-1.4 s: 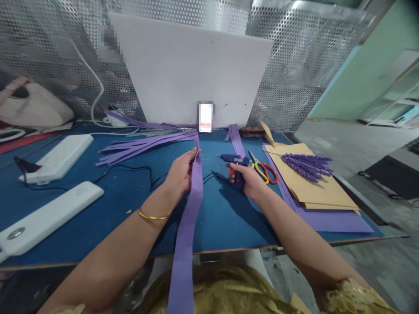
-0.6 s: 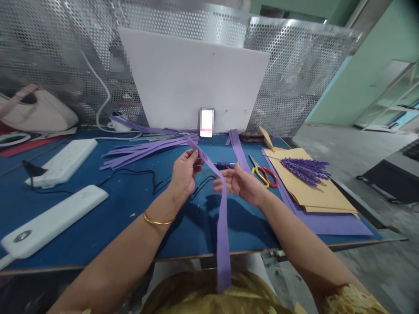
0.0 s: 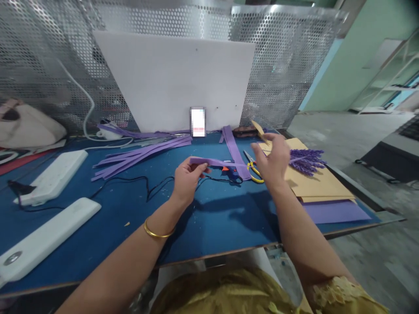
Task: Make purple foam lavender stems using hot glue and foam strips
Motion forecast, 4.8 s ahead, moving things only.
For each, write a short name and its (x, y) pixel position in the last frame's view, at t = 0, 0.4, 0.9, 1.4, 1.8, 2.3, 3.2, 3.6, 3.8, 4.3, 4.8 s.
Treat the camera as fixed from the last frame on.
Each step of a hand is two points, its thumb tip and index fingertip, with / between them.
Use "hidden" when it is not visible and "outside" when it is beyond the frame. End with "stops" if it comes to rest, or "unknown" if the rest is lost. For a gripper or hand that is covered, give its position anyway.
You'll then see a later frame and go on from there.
long purple foam strip: (232, 166) (220, 165) (219, 170) (219, 171) (219, 172) (219, 175) (219, 176) (219, 176) (219, 176) (219, 176) (220, 170)
left hand: (210, 164)/(206, 164) (212, 166)/(211, 167) (212, 172)/(213, 171) (216, 173)/(215, 170) (217, 174)/(217, 173) (217, 175)/(218, 173) (216, 175)/(216, 176) (216, 175)/(216, 176) (216, 174)/(216, 176) (216, 174)/(217, 177) (210, 168)/(211, 174)
right hand: (252, 143)/(260, 139) (222, 171)/(229, 170) (222, 172)/(228, 174) (223, 170)/(228, 172) (222, 172)/(227, 174) (220, 174)/(226, 177) (221, 174)/(225, 179) (221, 175)/(224, 179) (220, 175)/(224, 179) (221, 174)/(225, 178) (228, 167)/(232, 170)

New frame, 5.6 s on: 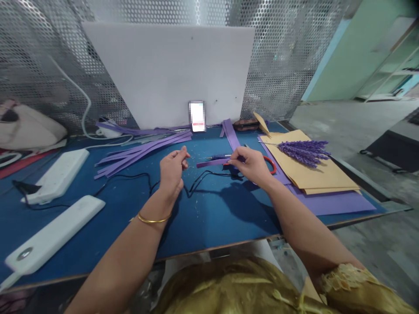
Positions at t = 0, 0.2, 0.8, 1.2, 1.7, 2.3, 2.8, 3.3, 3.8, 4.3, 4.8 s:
left hand: (188, 143)/(188, 158) (174, 140)/(177, 164) (209, 162)/(210, 167) (191, 154)/(193, 161) (208, 159)/(209, 161) (216, 168)/(216, 169) (216, 169)/(217, 171) (216, 168)/(217, 170) (215, 168)/(217, 171) (215, 168)/(218, 171) (215, 169)/(214, 174)
right hand: (229, 161)/(233, 163) (229, 160)/(233, 163) (227, 162)/(232, 166) (227, 163)/(232, 167) (227, 160)/(232, 164) (224, 165)/(229, 170) (222, 167)/(226, 174) (222, 168)/(224, 173) (221, 169)/(224, 173) (224, 166)/(224, 172) (224, 166)/(226, 171)

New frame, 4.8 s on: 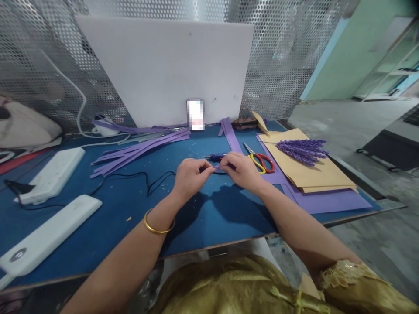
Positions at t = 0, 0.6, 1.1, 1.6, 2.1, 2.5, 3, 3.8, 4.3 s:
long purple foam strip: (217, 167) (219, 164) (219, 161) (219, 156) (217, 163) (216, 165) stops
left hand: (214, 168)/(213, 172) (211, 165)/(213, 168) (210, 163)/(207, 168) (196, 151)/(194, 156) (211, 163)/(211, 166) (212, 166)/(214, 170) (210, 165)/(211, 165) (214, 168)/(215, 171) (211, 167)/(211, 173)
right hand: (223, 165)/(225, 170) (226, 160)/(229, 164) (228, 159)/(229, 163) (232, 155)/(234, 159) (226, 160)/(228, 164) (223, 163)/(225, 167) (222, 164)/(223, 168) (221, 166)/(224, 173) (222, 163)/(224, 168)

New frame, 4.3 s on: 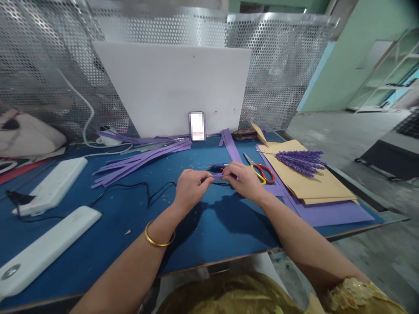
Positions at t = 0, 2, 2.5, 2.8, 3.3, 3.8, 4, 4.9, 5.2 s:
long purple foam strip: (218, 177) (218, 169) (219, 168) (220, 168) (219, 171) (217, 181) (217, 181) (218, 169) (219, 167)
right hand: (224, 174)/(226, 179) (230, 168)/(232, 173) (230, 168)/(232, 173) (230, 168)/(232, 173) (227, 171)/(228, 176) (220, 178)/(221, 184) (220, 177)/(222, 183) (229, 168)/(231, 173) (231, 167)/(233, 171)

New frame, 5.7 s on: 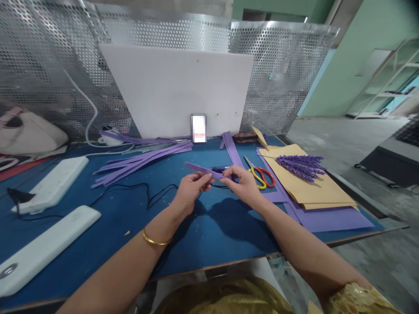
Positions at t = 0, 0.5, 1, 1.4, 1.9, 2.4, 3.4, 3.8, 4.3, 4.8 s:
long purple foam strip: (218, 176) (200, 208) (213, 211) (216, 211) (212, 210) (208, 212) (199, 214) stops
blue hot glue gun: (221, 169) (221, 169) (221, 169) (221, 169) (226, 171) (228, 164) (214, 184) stops
left hand: (214, 174)/(210, 178) (189, 162)/(184, 165) (212, 173)/(208, 177) (214, 175)/(211, 180) (210, 172)/(207, 174) (204, 168)/(201, 172) (199, 168)/(198, 169) stops
right hand: (221, 178)/(225, 179) (220, 228)/(209, 224) (208, 191)/(216, 193) (209, 192)/(217, 194) (228, 168)/(236, 176) (232, 166)/(235, 170) (214, 193)/(222, 190) stops

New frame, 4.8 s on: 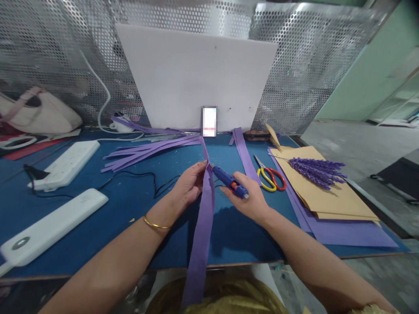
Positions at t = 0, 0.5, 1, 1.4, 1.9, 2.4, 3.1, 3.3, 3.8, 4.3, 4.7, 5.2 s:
long purple foam strip: (206, 209) (205, 209) (204, 209) (203, 209) (201, 209) (202, 208) (201, 207) (200, 207) (186, 204) (196, 206) (209, 204) (235, 168)
blue hot glue gun: (230, 182) (230, 182) (230, 182) (230, 183) (229, 184) (229, 184) (229, 186) (229, 186) (233, 178) (234, 170) (228, 166) (228, 166)
left hand: (208, 162)/(207, 165) (209, 162)/(206, 164) (207, 162)/(205, 163) (206, 160)/(204, 163) (204, 159)/(203, 162) (205, 156)/(201, 161) (202, 155)/(200, 159) (200, 155)/(198, 159) (199, 155)/(198, 159) (203, 157)/(201, 161) (208, 157)/(202, 157) (213, 161)/(206, 161)
right hand: (221, 188)/(233, 189) (221, 188)/(235, 191) (221, 188)/(236, 191) (221, 189)/(236, 192) (221, 191)/(235, 193) (220, 192)/(235, 193) (221, 193)/(235, 195) (221, 194)/(233, 195) (223, 184)/(230, 188) (232, 173)/(233, 172) (229, 173)/(227, 170) (243, 162)/(243, 168)

